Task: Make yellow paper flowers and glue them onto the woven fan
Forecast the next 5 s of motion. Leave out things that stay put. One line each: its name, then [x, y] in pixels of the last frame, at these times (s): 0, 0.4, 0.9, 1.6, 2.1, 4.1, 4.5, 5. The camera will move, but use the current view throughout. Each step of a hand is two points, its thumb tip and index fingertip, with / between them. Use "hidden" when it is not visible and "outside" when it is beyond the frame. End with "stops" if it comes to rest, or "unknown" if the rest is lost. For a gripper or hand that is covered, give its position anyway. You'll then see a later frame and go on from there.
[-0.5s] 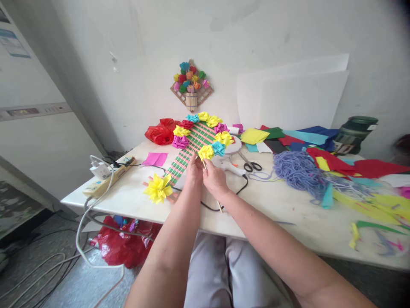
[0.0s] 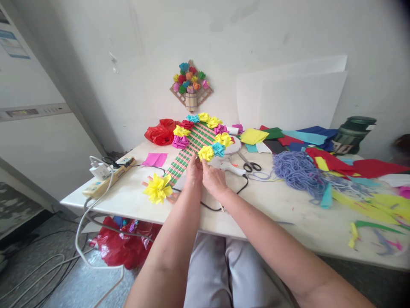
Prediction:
right hand: [207, 171]/[203, 159] [206, 170]/[203, 162] [207, 174]/[206, 169] [207, 170]/[203, 167] [205, 172]/[204, 160] unknown

